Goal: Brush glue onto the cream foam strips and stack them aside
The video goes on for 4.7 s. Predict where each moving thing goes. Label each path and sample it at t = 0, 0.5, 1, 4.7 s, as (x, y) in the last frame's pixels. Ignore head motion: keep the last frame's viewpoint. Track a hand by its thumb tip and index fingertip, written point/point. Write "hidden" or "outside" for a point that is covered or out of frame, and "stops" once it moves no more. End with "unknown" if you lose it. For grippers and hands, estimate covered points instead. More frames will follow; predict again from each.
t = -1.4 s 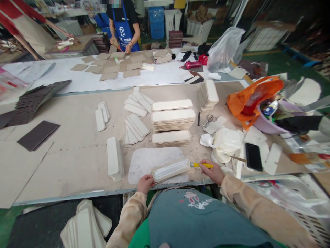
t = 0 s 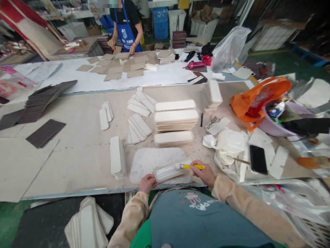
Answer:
yellow-handled glue brush: (192, 167) (185, 166) (202, 162) hidden
cream foam strip: (115, 154) (115, 154) (115, 154) (192, 179)
left hand: (155, 179)/(154, 178) (156, 179)/(154, 178) (155, 180)/(154, 178) (173, 181)/(171, 187)
right hand: (192, 166)/(191, 168) (184, 166)/(184, 168) (202, 162)/(202, 164) unknown

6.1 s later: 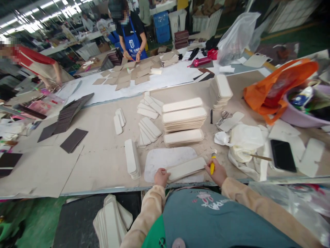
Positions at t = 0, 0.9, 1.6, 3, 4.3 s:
yellow-handled glue brush: (213, 164) (212, 162) (212, 160) (258, 135) (274, 116)
beige backing strip: (186, 169) (186, 169) (186, 169) (216, 157) (242, 158)
cream foam strip: (186, 168) (186, 168) (186, 168) (211, 156) (233, 156)
left hand: (168, 174)/(165, 171) (169, 172)/(167, 170) (170, 173)/(168, 171) (195, 171)/(190, 163) (224, 162)/(221, 163)
right hand: (206, 166)/(210, 166) (207, 165)/(209, 164) (207, 164)/(208, 161) (242, 136)/(252, 133) (253, 123)/(266, 116)

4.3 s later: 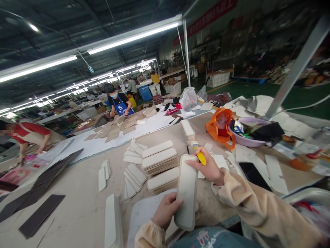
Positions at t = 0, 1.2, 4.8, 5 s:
beige backing strip: (187, 192) (190, 188) outside outside
cream foam strip: (187, 192) (189, 187) outside outside
left hand: (183, 200)/(186, 202) (189, 194)/(186, 194) outside outside

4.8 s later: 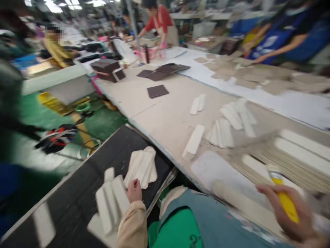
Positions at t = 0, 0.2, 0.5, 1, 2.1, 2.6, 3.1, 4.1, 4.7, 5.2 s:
yellow-handled glue brush: hidden hidden outside (278, 218) (314, 241) (301, 232) (263, 214) outside outside outside
left hand: (140, 180)/(140, 180) (174, 174)/(172, 172) (218, 192)/(219, 179) (227, 201)/(231, 184) (227, 199)/(231, 185) (229, 201)/(232, 186) (228, 201)/(232, 186) (227, 199)/(230, 186) (228, 203)/(230, 186) (205, 149)/(198, 141)

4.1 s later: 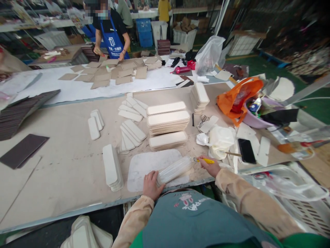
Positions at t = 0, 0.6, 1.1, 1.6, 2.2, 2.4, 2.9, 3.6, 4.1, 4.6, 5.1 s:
yellow-handled glue brush: (204, 161) (208, 162) (212, 163) (209, 166) (210, 168) (211, 169) (210, 168) (211, 167) (210, 163) (213, 169) (203, 162)
cream foam strip: (109, 164) (109, 164) (109, 164) (110, 161) (110, 161) (110, 160) (109, 160) (109, 159) (154, 173) (189, 186) (179, 175)
left hand: (163, 185)/(159, 172) (164, 188)/(158, 173) (118, 171)/(108, 169) (112, 172)/(112, 174) (112, 173)/(111, 175) (113, 173)/(112, 175) (113, 172)/(111, 175) (109, 173)/(110, 174) (147, 189)/(144, 190) (176, 201)/(177, 199) (162, 183)/(161, 188)

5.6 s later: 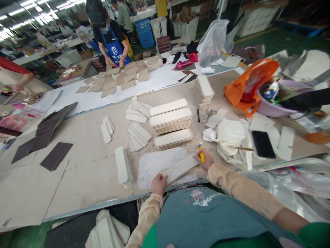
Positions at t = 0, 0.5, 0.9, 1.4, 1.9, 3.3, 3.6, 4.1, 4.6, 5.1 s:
yellow-handled glue brush: (202, 154) (201, 153) (201, 153) (204, 156) (217, 141) (237, 127) (240, 125) (245, 125) stops
beige backing strip: (178, 167) (178, 167) (178, 167) (181, 169) (189, 161) (206, 153) (210, 152) (215, 151) (213, 151) (216, 149)
cream foam strip: (181, 168) (180, 169) (180, 168) (182, 168) (190, 160) (207, 153) (212, 151) (217, 150) (215, 150) (218, 148)
left hand: (165, 176)/(164, 180) (166, 176)/(165, 180) (166, 176)/(165, 180) (174, 175)/(170, 161) (187, 166)/(183, 167) (201, 170)/(200, 167) (206, 169)/(205, 165) (209, 168)/(206, 164) (208, 167)/(203, 164) (210, 168)/(201, 162)
right hand: (194, 155)/(199, 155) (196, 157)/(199, 154) (195, 157)/(198, 155) (196, 163)/(202, 158) (205, 145)/(214, 141) (224, 130)/(232, 127) (229, 127)/(235, 125) (234, 127)/(241, 125) (229, 131)/(240, 124) (231, 129)/(242, 124)

